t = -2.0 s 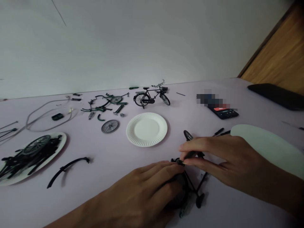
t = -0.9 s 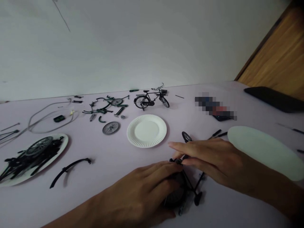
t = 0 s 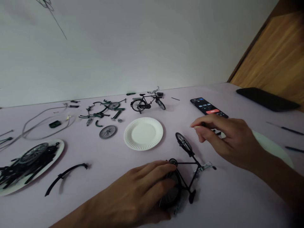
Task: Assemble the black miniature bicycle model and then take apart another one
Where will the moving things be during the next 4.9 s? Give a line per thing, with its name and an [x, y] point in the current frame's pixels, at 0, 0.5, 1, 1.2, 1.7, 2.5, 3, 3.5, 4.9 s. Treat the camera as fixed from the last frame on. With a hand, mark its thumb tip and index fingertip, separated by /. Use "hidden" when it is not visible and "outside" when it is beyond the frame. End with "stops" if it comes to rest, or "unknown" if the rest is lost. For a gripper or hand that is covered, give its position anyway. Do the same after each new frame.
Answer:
black miniature bicycle: [181, 174] [164, 154] [168, 159] [168, 159] [168, 161] [165, 163] [163, 164] [162, 163] [162, 161]
small black screwdriver: [207, 127] [209, 128] [198, 143] [198, 141] [191, 138] [180, 166] [182, 170] [183, 172] [179, 164]
left hand: [170, 221]/[176, 184] [129, 159]/[149, 152] [147, 152]/[159, 152] [153, 157]/[159, 153] [151, 158]/[154, 151] [155, 161]/[162, 162] [156, 161]/[161, 165] [156, 160]/[160, 165] [156, 160]/[159, 159]
right hand: [197, 128]/[193, 128] [202, 133]/[189, 128] [187, 152]/[192, 156] [187, 150]/[192, 154] [184, 143]/[183, 149] [176, 171]/[171, 168] [174, 171]/[169, 171] [172, 176]/[174, 175] [169, 165]/[165, 165]

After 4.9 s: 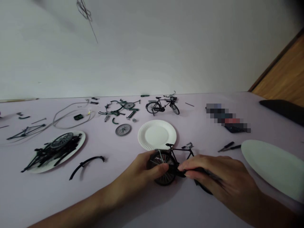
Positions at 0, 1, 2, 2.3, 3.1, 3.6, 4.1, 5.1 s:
black miniature bicycle: [178, 165] [178, 164] [185, 161] [182, 153] [177, 149] [177, 153] [175, 158] [187, 181]
small black screwdriver: [199, 170] [195, 175] [239, 140] [219, 142] [214, 146] [216, 152] [217, 150] [213, 150]
left hand: [172, 162]/[173, 162] [172, 163]/[172, 163] [172, 168]/[172, 153] [167, 163]/[165, 146] [166, 158]/[167, 143] [168, 166]/[165, 150] [170, 168]/[167, 156] [168, 185]/[186, 168]
right hand: [188, 169]/[183, 169] [181, 180]/[182, 174] [228, 132]/[222, 137] [205, 148]/[197, 141] [197, 153]/[199, 154] [204, 168]/[198, 159] [204, 166]/[196, 154] [205, 151]/[188, 147]

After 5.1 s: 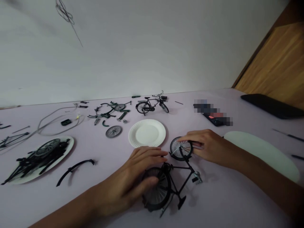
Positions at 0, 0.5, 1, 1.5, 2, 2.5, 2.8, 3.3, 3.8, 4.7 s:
black miniature bicycle: [173, 175] [171, 175] [169, 175] stops
small black screwdriver: [197, 144] [193, 140] [188, 136] [171, 155] [167, 159] [166, 160] [167, 158] [164, 161] [163, 160] [159, 161]
left hand: [154, 180]/[169, 162] [165, 174]/[165, 165] [162, 168]/[165, 168] [161, 169]/[165, 166] [161, 169]/[164, 167] [161, 169]/[165, 166] [161, 169]/[164, 167] [161, 169]/[164, 167] [159, 169]/[162, 169] [159, 169]/[164, 168]
right hand: [191, 146]/[175, 143] [183, 143]/[165, 132] [182, 139]/[174, 135] [173, 156]/[161, 152] [170, 160]/[155, 157] [172, 163]/[156, 156] [171, 161]/[155, 154] [166, 162]/[153, 158] [159, 164]/[158, 160] [164, 163]/[147, 151]

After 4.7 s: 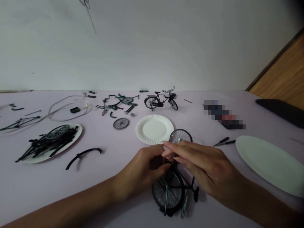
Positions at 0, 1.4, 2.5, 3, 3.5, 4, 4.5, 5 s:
black miniature bicycle: [177, 172] [178, 171] [180, 181] [179, 191] [183, 193] [183, 181] stops
small black screwdriver: [174, 156] [202, 145] hidden hidden [199, 142] [192, 161] [188, 169] [187, 170]
left hand: [168, 165]/[173, 164] [169, 166]/[176, 165] [167, 164]/[171, 142] [173, 173]/[179, 148] [173, 197]/[179, 194] [175, 178]/[178, 174] stops
right hand: [178, 159]/[162, 145] [186, 140]/[188, 146] [183, 145]/[192, 159] [182, 160]/[189, 169] [194, 144]/[189, 149] [191, 161]/[187, 160] [188, 168]/[179, 166] [189, 172]/[173, 165]

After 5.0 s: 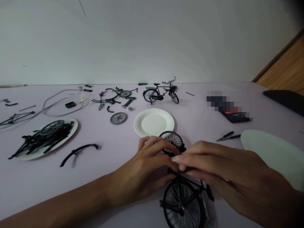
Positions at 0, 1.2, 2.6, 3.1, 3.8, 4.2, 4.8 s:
small black screwdriver: [188, 169] [185, 172] hidden [185, 170] [187, 165] [182, 166] [183, 167]
left hand: [176, 176]/[178, 172] [175, 174]/[178, 173] [172, 168]/[175, 170] [175, 173]/[175, 172] [173, 170]/[182, 167] [174, 170]/[176, 170] [171, 169]/[176, 169]
right hand: [190, 171]/[173, 164] [190, 177]/[170, 166] [184, 180]/[171, 160] [175, 177]/[179, 169] [179, 172]/[172, 158] [181, 173]/[168, 154] [178, 172]/[181, 169]

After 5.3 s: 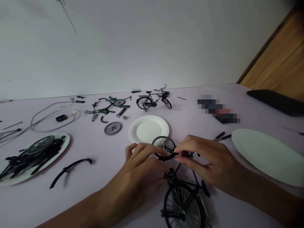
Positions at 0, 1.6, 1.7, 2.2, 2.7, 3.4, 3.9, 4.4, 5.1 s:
black miniature bicycle: [179, 181] [200, 189] [200, 189] [192, 182] [191, 171] [190, 172] [190, 170] [190, 169] [191, 164]
small black screwdriver: [184, 154] [201, 137] [200, 139] [204, 137] [193, 158] [190, 167] [193, 164] [195, 163] [211, 140]
right hand: [180, 158]/[176, 155] [193, 142]/[191, 139] [193, 143]/[191, 140] [191, 144]/[195, 136] [184, 164]/[187, 158] [189, 170]/[177, 159] [185, 170]/[195, 171] [192, 167]/[186, 167] [206, 136]/[205, 136]

